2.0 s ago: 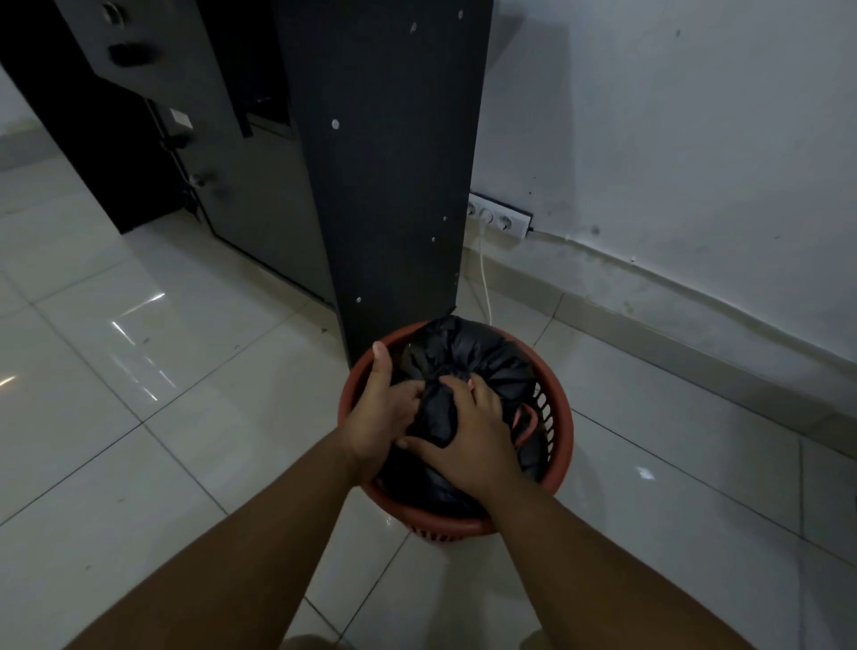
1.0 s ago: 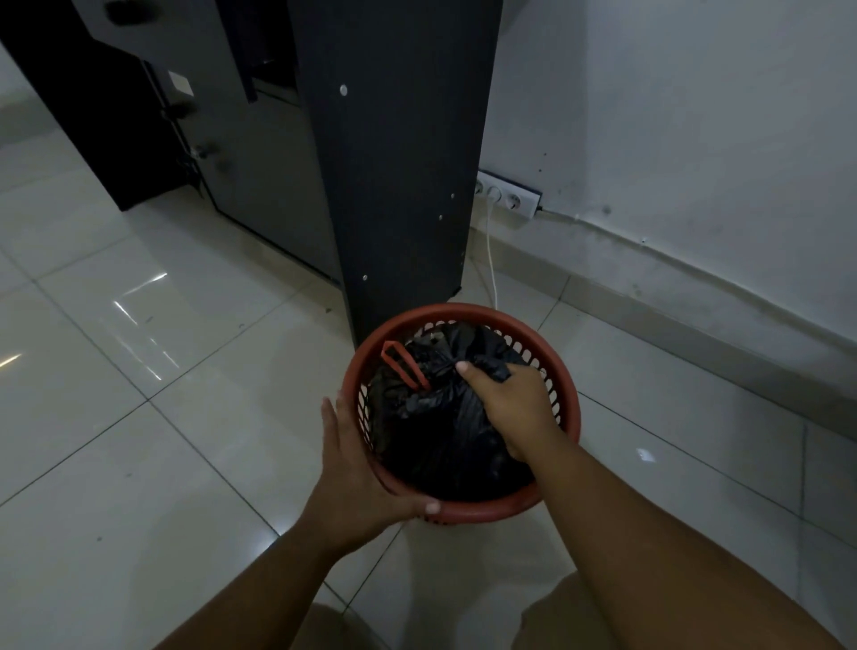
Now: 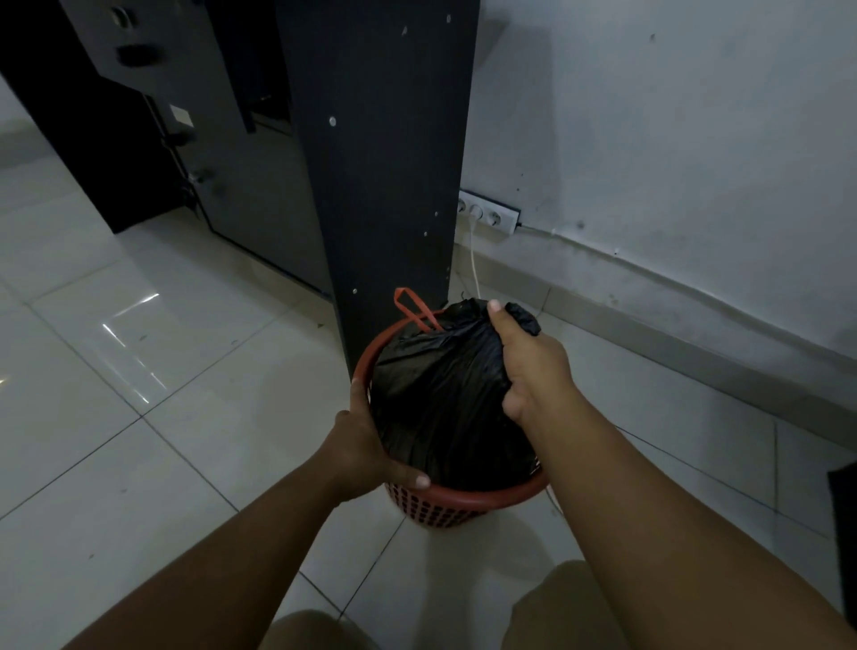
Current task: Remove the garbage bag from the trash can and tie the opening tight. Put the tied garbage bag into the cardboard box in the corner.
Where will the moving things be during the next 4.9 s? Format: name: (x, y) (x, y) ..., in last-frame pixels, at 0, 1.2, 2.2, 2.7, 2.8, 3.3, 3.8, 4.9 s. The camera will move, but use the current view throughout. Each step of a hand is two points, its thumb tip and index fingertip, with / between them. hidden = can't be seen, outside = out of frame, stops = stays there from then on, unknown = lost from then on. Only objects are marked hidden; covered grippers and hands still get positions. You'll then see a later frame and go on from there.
filled black garbage bag with red drawstring: (449, 395) (535, 353) hidden hidden hidden hidden outside outside
red plastic mesh trash can: (455, 426) (495, 426) (495, 426) (495, 426) (495, 426) (495, 426) hidden hidden
left hand: (431, 486)/(372, 361) (458, 223)/(451, 248) unknown
right hand: (481, 304)/(481, 325) (613, 103)/(547, 153) unknown

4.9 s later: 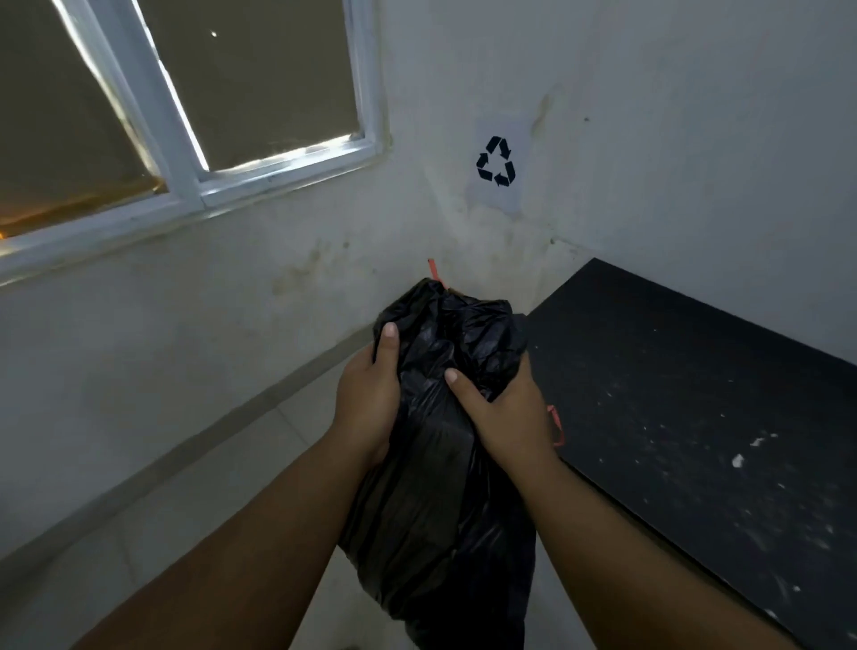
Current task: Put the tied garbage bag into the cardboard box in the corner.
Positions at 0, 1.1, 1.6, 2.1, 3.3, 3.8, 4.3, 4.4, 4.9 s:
filled black garbage bag with red drawstring: (442, 462) (397, 234) (421, 201) (442, 227) (452, 326) stops
left hand: (392, 320)/(411, 332) (387, 149)/(406, 168) (423, 135)/(438, 153) (439, 177)/(451, 191) (447, 300)/(446, 314) (444, 267)/(440, 279) (428, 266)/(422, 280) (420, 274)/(412, 280) (369, 312)/(361, 323)
right hand: (449, 370)/(495, 328) (413, 184)/(454, 174) (436, 163)/(474, 155) (450, 199)/(481, 193) (450, 314)/(472, 315) (451, 279)/(462, 289) (434, 282)/(444, 297) (426, 287)/(438, 303) (365, 332)/(379, 353)

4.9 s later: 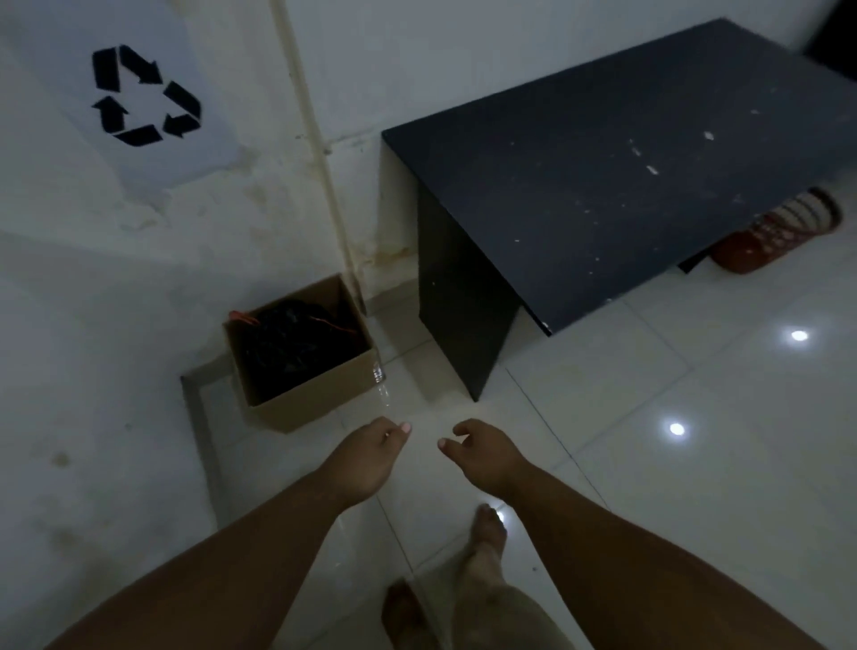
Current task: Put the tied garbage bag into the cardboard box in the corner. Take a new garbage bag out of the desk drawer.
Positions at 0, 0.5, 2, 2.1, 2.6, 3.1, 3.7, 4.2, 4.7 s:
left hand: (405, 422)/(403, 443) (558, 446)/(541, 459) outside/(848, 233) outside outside outside/(851, 146) outside/(844, 152) outside/(842, 156) outside/(854, 161)
right hand: (437, 438)/(454, 429) (588, 485)/(595, 467) outside outside outside outside outside outside outside

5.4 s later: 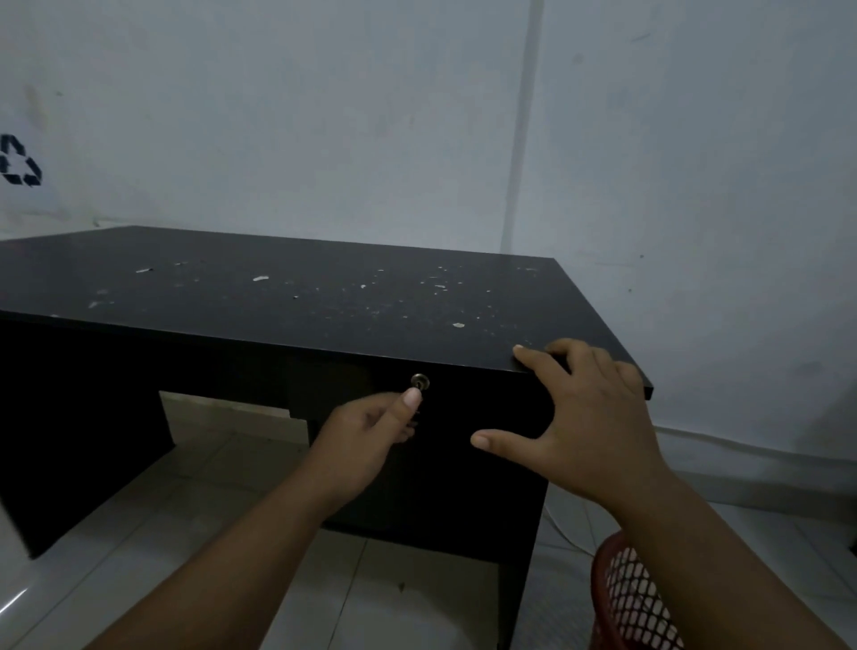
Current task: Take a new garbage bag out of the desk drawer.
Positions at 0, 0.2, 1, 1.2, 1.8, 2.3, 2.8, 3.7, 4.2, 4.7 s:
empty black garbage bag with red drawstring: hidden hidden hidden (420, 412) (410, 421) (420, 380) (467, 385) (499, 250) (463, 297) (463, 307)
black desk drawer with lock: (415, 417) (412, 432) (402, 464) (394, 491) (391, 510) stops
left hand: (412, 388)/(431, 402) (394, 414)/(420, 416) (394, 426)/(372, 334) (389, 454)/(369, 328) (388, 444)/(367, 333) (406, 429)/(403, 359) (449, 390)/(436, 373) (464, 269)/(444, 210) (451, 331)/(420, 290) (399, 385)/(405, 332)
right hand: (477, 430)/(517, 349) (477, 430)/(515, 343) (433, 450)/(468, 411) (423, 469)/(461, 432) (434, 395)/(449, 432) (551, 307)/(469, 338) (604, 284)/(473, 348) (703, 92)/(546, 156) (492, 266)/(509, 287) (450, 478)/(472, 341)

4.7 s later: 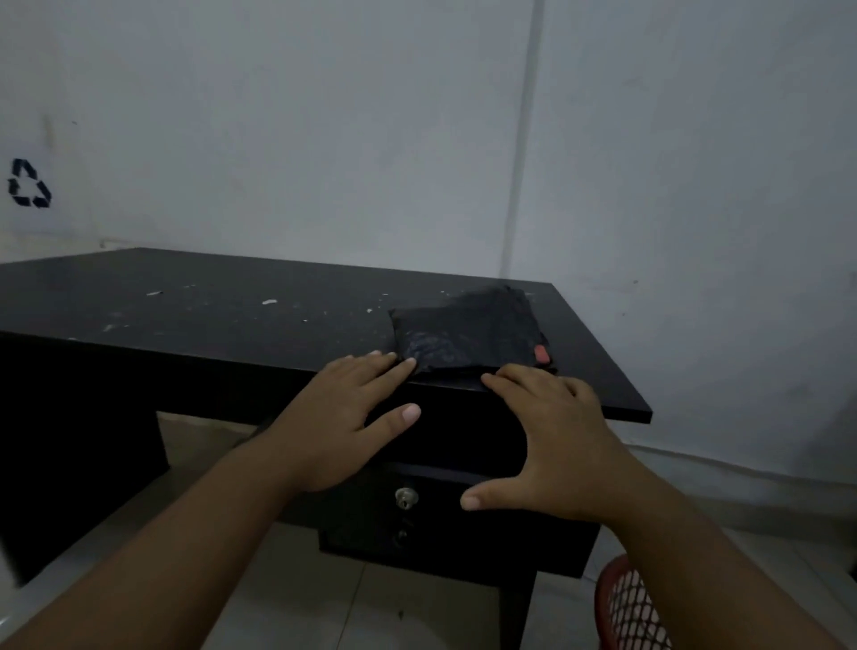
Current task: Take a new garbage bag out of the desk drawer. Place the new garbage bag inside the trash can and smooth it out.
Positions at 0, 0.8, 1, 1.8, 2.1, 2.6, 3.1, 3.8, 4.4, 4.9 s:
empty black garbage bag with red drawstring: (471, 332) (471, 332) (471, 332) (590, 381) (741, 429) (850, 480) (825, 535) outside (730, 647) (705, 644)
black desk drawer with lock: (403, 532) (414, 472) (417, 451) (426, 410) stops
left hand: (412, 409)/(414, 356) (401, 397)/(407, 362) (404, 395)/(408, 363) (563, 445)/(576, 427) (774, 555)/(751, 491) outside/(851, 497) (786, 532)/(810, 539) (728, 557)/(734, 558) (673, 554)/(682, 557) (653, 587)/(666, 579)
right hand: (461, 499)/(479, 365) (446, 472)/(459, 458) (454, 440)/(459, 432) (709, 406)/(659, 413) outside/(842, 455) outside/(846, 503) (825, 560)/(806, 537) (758, 580)/(772, 573) (749, 570)/(762, 580) (759, 611)/(740, 596)

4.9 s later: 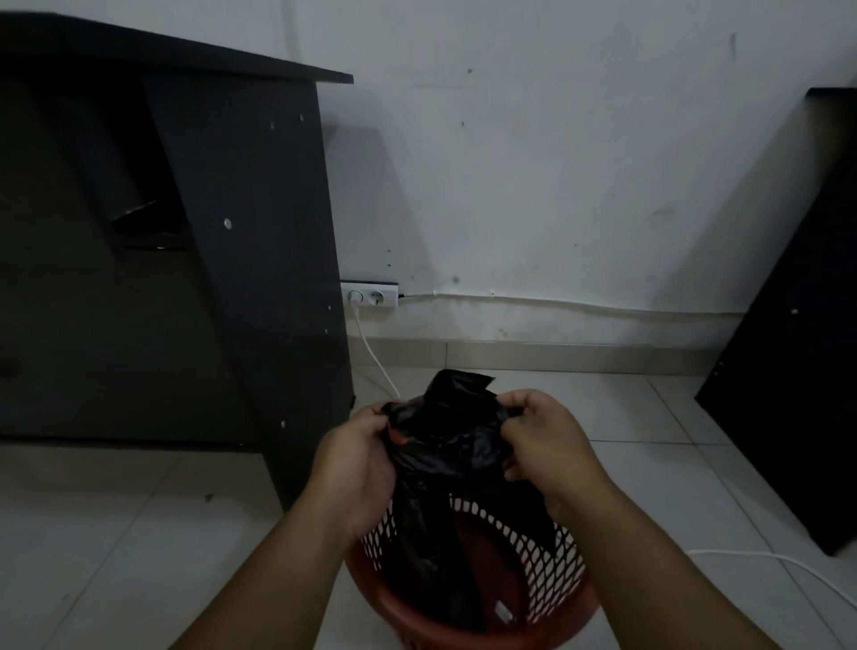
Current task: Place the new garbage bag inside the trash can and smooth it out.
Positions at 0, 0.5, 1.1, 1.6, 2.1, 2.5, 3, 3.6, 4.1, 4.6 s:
empty black garbage bag with red drawstring: (442, 476) (447, 503) (457, 514) (456, 525) (461, 514) (457, 506) (457, 500) (448, 476) (451, 479) (451, 497)
left hand: (391, 422)/(414, 411) (415, 401)/(420, 419) (403, 402)/(423, 410) (417, 405)/(425, 415) (416, 435)/(416, 433) (385, 417)/(395, 413) (415, 436)/(411, 414) (397, 390)/(408, 398) (418, 377)/(402, 428) (370, 423)/(380, 428)
right hand: (511, 430)/(490, 417) (485, 422)/(479, 432) (467, 445)/(467, 414) (452, 452)/(471, 395) (478, 420)/(485, 435) (501, 410)/(506, 430) (519, 408)/(522, 428) (506, 374)/(500, 396) (500, 379)/(515, 425) (535, 433)/(539, 419)

